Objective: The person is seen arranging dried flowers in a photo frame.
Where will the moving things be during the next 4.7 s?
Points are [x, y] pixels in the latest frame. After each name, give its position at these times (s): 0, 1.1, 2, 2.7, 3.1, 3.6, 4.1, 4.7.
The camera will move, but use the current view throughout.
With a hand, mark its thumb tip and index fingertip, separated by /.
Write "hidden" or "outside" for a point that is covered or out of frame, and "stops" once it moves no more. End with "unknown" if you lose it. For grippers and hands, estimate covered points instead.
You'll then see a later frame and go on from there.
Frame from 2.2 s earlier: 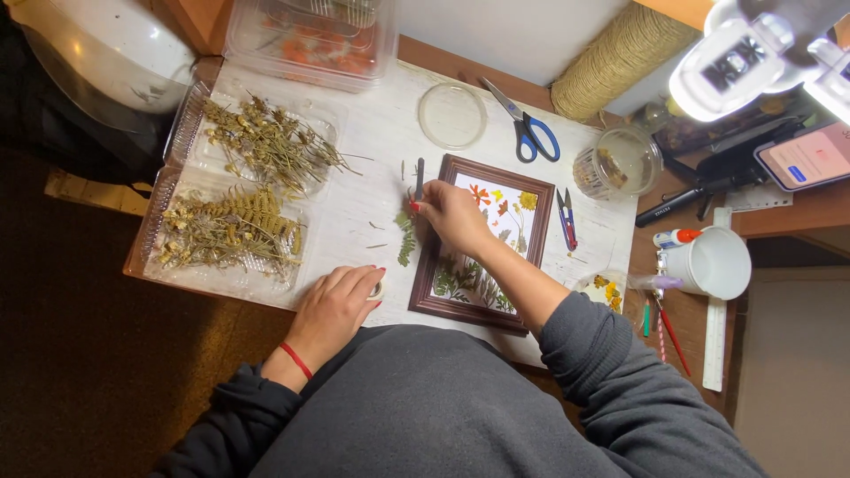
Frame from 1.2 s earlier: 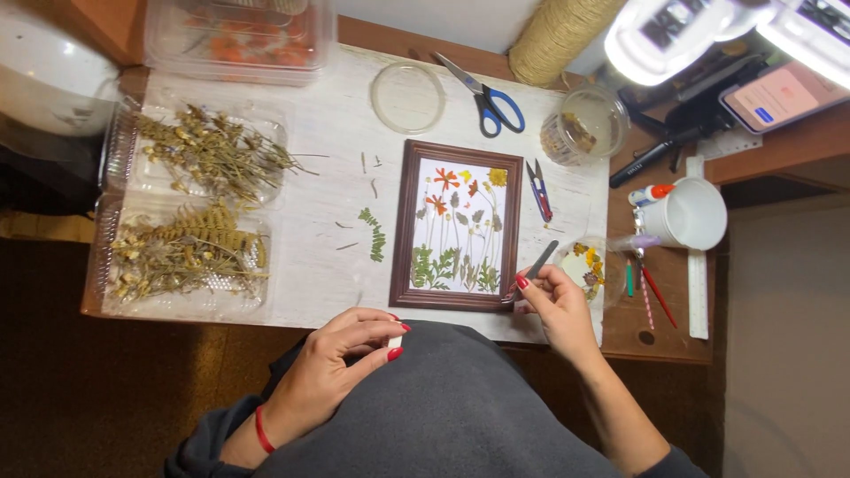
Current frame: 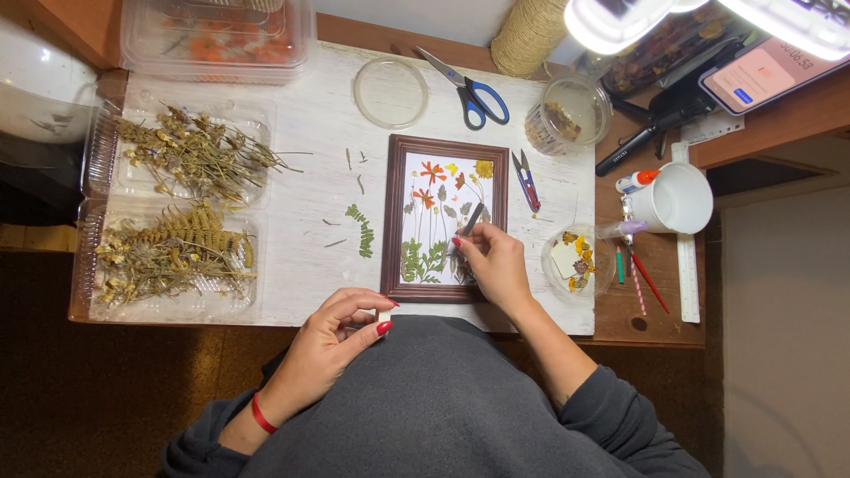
metal tweezers: [469, 227] [450, 203] [371, 199] [473, 226] [436, 242] [522, 227] [519, 250] [519, 250]
small roll of white tape: [384, 319] [325, 297] [325, 296] [380, 292] [380, 287] [392, 291] stops
left hand: [383, 327]/[393, 307] [327, 305]/[333, 282] [320, 303]/[326, 282] [378, 300]/[390, 280] [378, 293]/[388, 277] [385, 294]/[396, 283] [391, 301]/[402, 276] [393, 302]/[404, 278]
right hand: [459, 240]/[464, 241] [446, 217]/[442, 215] [375, 214]/[376, 213] [463, 241]/[467, 243] [435, 256]/[434, 243] [522, 244]/[524, 237] [517, 233]/[531, 227] [539, 199]/[539, 189]

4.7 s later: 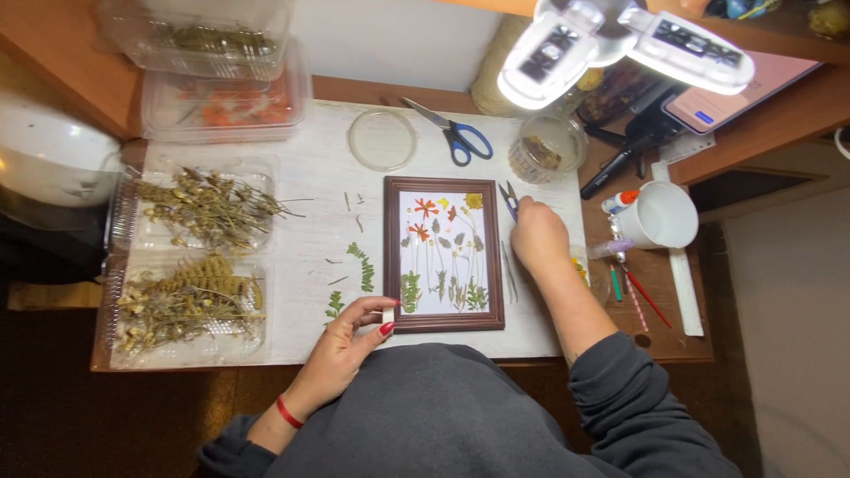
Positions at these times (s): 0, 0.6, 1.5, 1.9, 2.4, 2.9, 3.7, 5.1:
red and blue thread snips: [511, 203] [516, 203] [423, 313] [412, 308] [402, 315] [397, 315] hidden [509, 217]
left hand: [390, 330]/[400, 307] [385, 330]/[396, 306] [383, 326]/[393, 302] [382, 327]/[393, 303] [386, 328]/[396, 305] [385, 328]/[394, 305] [337, 327]/[347, 296] [355, 297]/[359, 270]
right hand: [526, 224]/[526, 215] [526, 224]/[532, 212] [427, 318]/[420, 305] [420, 312]/[428, 304] [411, 316]/[420, 308] [407, 316]/[417, 308] [469, 253]/[479, 249] [410, 271]/[399, 269]

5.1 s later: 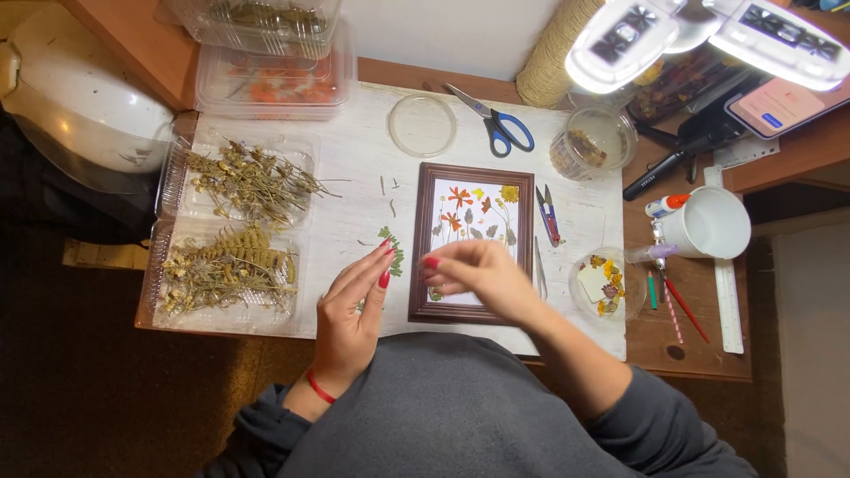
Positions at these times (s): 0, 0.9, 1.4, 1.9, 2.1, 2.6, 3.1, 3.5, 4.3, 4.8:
left hand: [386, 280]/[393, 253] [392, 279]/[400, 255] [389, 278]/[400, 255] [391, 278]/[400, 254] [392, 279]/[400, 253] [393, 280]/[399, 252] [390, 278]/[399, 254] [391, 281]/[407, 260] [381, 273]/[416, 263] [376, 272]/[416, 264]
right hand: [442, 259]/[430, 256] [413, 265]/[395, 271] [412, 267]/[393, 270] [414, 266]/[396, 271] [414, 264]/[397, 271] [414, 264]/[397, 270] [413, 264]/[398, 272] [433, 278]/[423, 283] [553, 269]/[557, 269] [540, 276]/[549, 278]

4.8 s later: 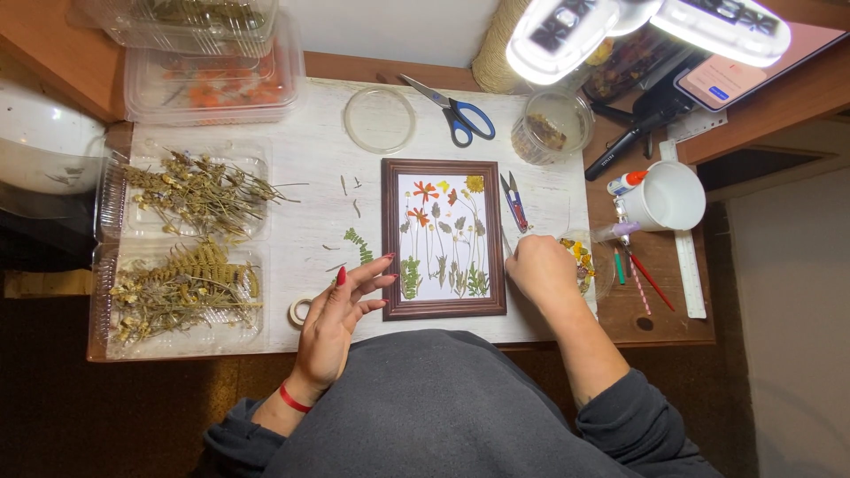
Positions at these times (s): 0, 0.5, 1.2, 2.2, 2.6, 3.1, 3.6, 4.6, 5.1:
metal tweezers: [507, 248] [513, 240] [454, 245] [432, 254] [437, 236] [426, 240] [420, 234] [471, 234] [453, 246]
left hand: [341, 277]/[384, 263] [335, 269]/[384, 257] [339, 270]/[395, 261] [337, 266]/[398, 265] [335, 263]/[397, 260] [337, 262]/[399, 263] [346, 265]/[399, 259] [426, 314]/[428, 296] [435, 316]/[437, 297]
right hand: [513, 261]/[522, 262] [514, 243]/[505, 245] [439, 252]/[436, 241] [425, 261]/[424, 257] [435, 245]/[435, 234] [422, 250]/[422, 243] [418, 247]/[424, 245] [465, 252]/[457, 235] [452, 264]/[446, 250]

